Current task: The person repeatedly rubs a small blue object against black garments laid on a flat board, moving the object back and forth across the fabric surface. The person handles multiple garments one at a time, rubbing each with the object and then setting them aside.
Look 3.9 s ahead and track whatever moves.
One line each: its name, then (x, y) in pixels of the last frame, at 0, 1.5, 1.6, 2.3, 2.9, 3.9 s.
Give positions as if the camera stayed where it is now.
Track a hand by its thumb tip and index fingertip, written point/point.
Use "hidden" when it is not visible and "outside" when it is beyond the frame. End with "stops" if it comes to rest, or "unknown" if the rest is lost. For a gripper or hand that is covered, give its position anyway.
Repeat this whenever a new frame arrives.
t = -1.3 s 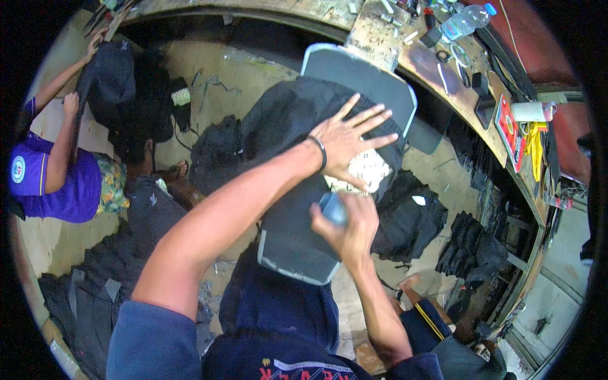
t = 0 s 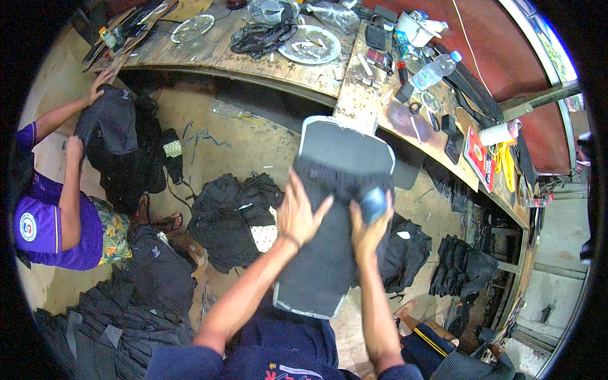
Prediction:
small blue sanding block: (373, 203) (367, 224) (367, 223) (316, 257) (325, 220) (384, 224)
black shorts with white pocket: (328, 228) (323, 217) (324, 216) (327, 218) (334, 215) (332, 221)
left hand: (333, 204)/(288, 174) (331, 191)/(315, 179) (331, 188)/(314, 174) (344, 192)/(353, 148) (353, 184)/(338, 123) (358, 185)/(344, 129)
right hand: (347, 209)/(387, 193) (368, 216)/(369, 210) (369, 214)/(369, 210) (306, 264)/(320, 244) (313, 233)/(326, 218) (380, 217)/(401, 204)

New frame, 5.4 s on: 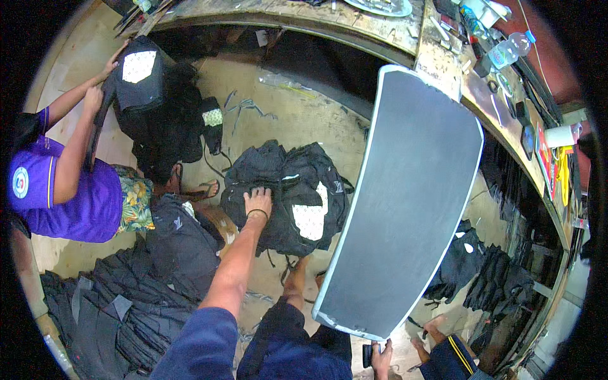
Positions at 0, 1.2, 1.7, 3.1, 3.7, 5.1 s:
small blue sanding block: (371, 354) (315, 344) (396, 345) (398, 272) (383, 229) (401, 225)
black shorts with white pocket: (285, 199) (289, 323) (345, 320) (389, 180) (402, 178) (406, 167)
left hand: (270, 206)/(266, 190) (318, 309)/(316, 298) (319, 326)/(313, 321) (439, 146)/(434, 128) (455, 143)/(449, 107) (460, 123)/(439, 93)
right hand: (373, 342)/(388, 336) (309, 339)/(324, 322) (392, 335)/(399, 323) (401, 247)/(428, 229) (358, 223)/(393, 186) (385, 216)/(409, 192)

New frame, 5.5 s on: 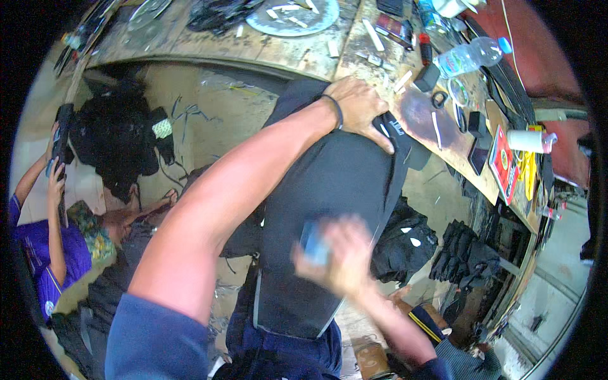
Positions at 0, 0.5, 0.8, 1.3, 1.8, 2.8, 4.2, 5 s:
small blue sanding block: (314, 243) (408, 158) (348, 245) (327, 316) (394, 212) (357, 182) (305, 238) (328, 190)
black shorts with white pocket: (328, 195) (320, 205) (303, 250) (299, 288) (315, 252) (330, 205) (330, 192) (329, 178)
left hand: (386, 154)/(370, 113) (311, 149)/(278, 111) (260, 256)/(267, 245) (281, 324)/(251, 285) (339, 198)/(267, 142) (378, 129)/(329, 72) (359, 151)/(383, 130) (357, 136)/(381, 126)
right hand: (291, 258)/(310, 242) (385, 158)/(417, 145) (318, 257)/(368, 232) (297, 317)/(332, 304) (371, 214)/(404, 200) (339, 186)/(365, 178) (295, 235)/(312, 227) (313, 196)/(328, 179)

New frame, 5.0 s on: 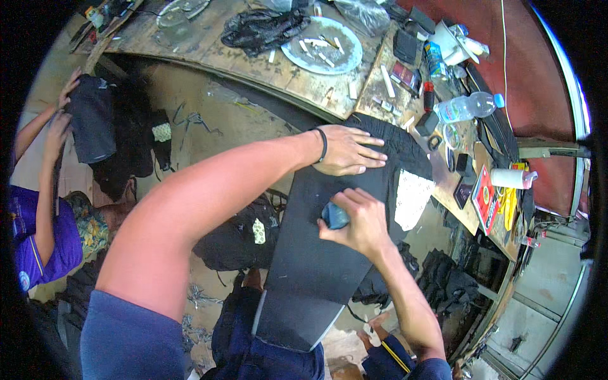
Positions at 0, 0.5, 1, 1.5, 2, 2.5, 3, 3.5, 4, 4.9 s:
small blue sanding block: (334, 216) (378, 234) (319, 351) (302, 348) (337, 274) (314, 243) (280, 299) (293, 270) (334, 245) (371, 265)
black shorts with white pocket: (333, 204) (337, 208) (289, 313) (264, 305) (311, 222) (316, 211) (312, 231) (317, 219) (316, 215) (320, 212)
left hand: (362, 170)/(383, 163) (341, 148)/(326, 112) (244, 305)/(241, 300) (194, 286)/(190, 277) (361, 215)/(391, 177) (378, 219)/(366, 181) (387, 213)/(398, 190) (367, 210)/(383, 154) (364, 206)/(381, 157) (360, 210)/(365, 188)
right hand: (320, 220)/(336, 206) (377, 218)/(389, 215) (308, 338)/(341, 321) (288, 347)/(317, 322) (318, 272)/(342, 262) (295, 241)/(324, 232) (267, 306)/(285, 295) (283, 266)/(304, 253) (311, 260)/(330, 252) (351, 261)/(367, 258)

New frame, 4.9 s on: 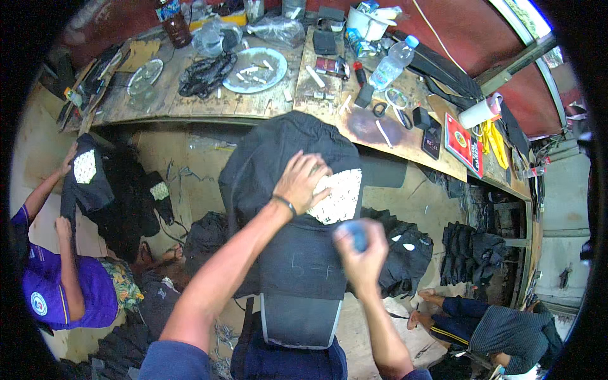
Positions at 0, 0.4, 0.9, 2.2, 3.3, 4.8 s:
small blue sanding block: (353, 235) (349, 204) (238, 317) (337, 217) (287, 249) (347, 270)
black shorts with white pocket: (295, 204) (302, 201) (300, 286) (302, 230) (311, 213) (305, 251)
left hand: (330, 191)/(328, 170) (283, 212)/(256, 187) (235, 315)/(234, 308) (305, 192)/(280, 162) (325, 163)/(284, 149) (268, 271)/(266, 254)
right hand: (330, 235)/(348, 230) (334, 199)/(348, 181) (226, 321)/(235, 284) (341, 195)/(348, 190) (281, 259)/(292, 244) (345, 259)/(341, 259)

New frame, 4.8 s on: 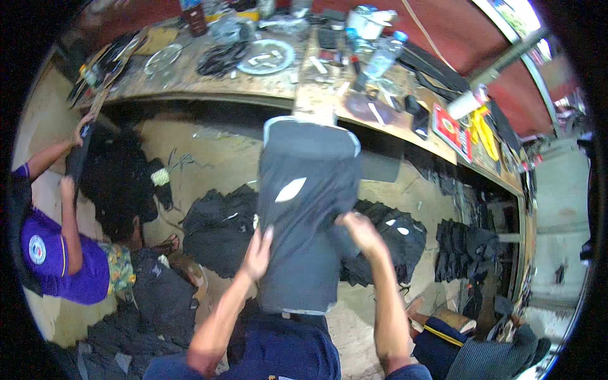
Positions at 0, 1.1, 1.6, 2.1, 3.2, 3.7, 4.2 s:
small blue sanding block: (344, 239) (347, 336) (341, 340) (350, 338) (302, 264) (310, 272) hidden
black shorts with white pocket: (304, 218) (382, 243) stops
black shorts with white pocket: (220, 228) (220, 228) (235, 232) (220, 229) (252, 237) (257, 234) (252, 219)
pile of black shorts: (220, 230) (220, 230) (220, 230) (222, 233) (240, 231) (244, 227) (235, 247)
left hand: (269, 233)/(266, 221) (228, 235)/(217, 217) (212, 227)/(211, 221) (212, 255)/(209, 252) (236, 230)/(214, 215) (249, 231)/(242, 215) (247, 201)/(243, 195)
right hand: (342, 227)/(338, 231) (341, 321)/(346, 313) (336, 324)/(342, 316) (348, 325)/(355, 322) (296, 251)/(300, 247) (304, 260)/(320, 249) (311, 313)/(318, 305)

